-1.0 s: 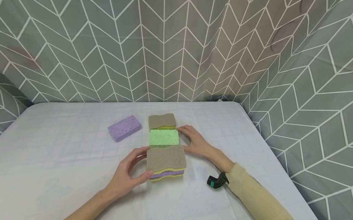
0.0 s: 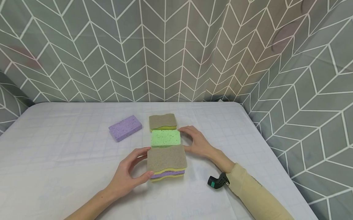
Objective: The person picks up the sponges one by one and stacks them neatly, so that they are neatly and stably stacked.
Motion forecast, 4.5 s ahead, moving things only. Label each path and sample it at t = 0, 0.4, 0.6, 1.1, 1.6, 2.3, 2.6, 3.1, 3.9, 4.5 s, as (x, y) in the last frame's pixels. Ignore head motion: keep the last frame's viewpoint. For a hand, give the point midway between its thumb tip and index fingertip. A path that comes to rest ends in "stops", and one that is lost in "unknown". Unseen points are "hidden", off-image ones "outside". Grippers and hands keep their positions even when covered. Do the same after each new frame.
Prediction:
green sponge: (166, 138) (166, 137) (167, 137) (171, 133) (174, 130) (171, 138) (169, 142) (168, 150) (167, 155) (167, 155)
right hand: (177, 140) (178, 139) (178, 138) (182, 134) (186, 131) (184, 137) (184, 140) (183, 149) (182, 153) (182, 153)

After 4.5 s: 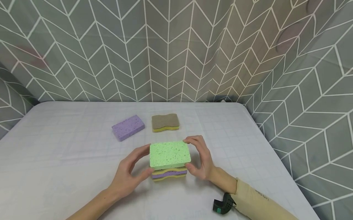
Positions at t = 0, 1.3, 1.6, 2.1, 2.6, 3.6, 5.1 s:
yellow sponge with gray scouring top: (165, 122) (165, 122) (165, 122) (165, 122) (165, 123) (165, 124) (175, 130)
right hand: (184, 153) (181, 125) (179, 122) (176, 121) (175, 123) (175, 125) (186, 133)

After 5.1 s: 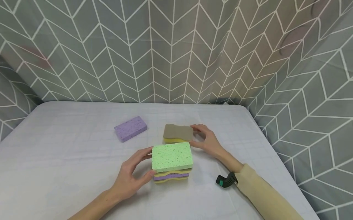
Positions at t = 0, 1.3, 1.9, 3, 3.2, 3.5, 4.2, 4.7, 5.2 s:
yellow sponge with gray scouring top: (178, 133) (183, 131) (183, 136) (175, 151) stops
right hand: (189, 135) (196, 132) (197, 135) (190, 149) (190, 150) (189, 151) (184, 152) stops

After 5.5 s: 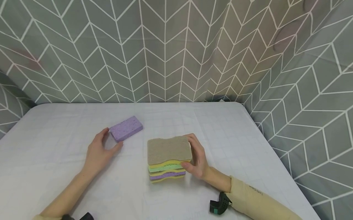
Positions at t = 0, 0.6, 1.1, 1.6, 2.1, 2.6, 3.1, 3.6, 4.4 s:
purple sponge: (126, 129) (126, 128) (125, 129) (127, 131) (132, 132) (137, 132) (137, 130) (135, 130) (144, 137)
left hand: (110, 136) (110, 134) (110, 136) (112, 135) (115, 136) (120, 137) (117, 135) (114, 135) (123, 141)

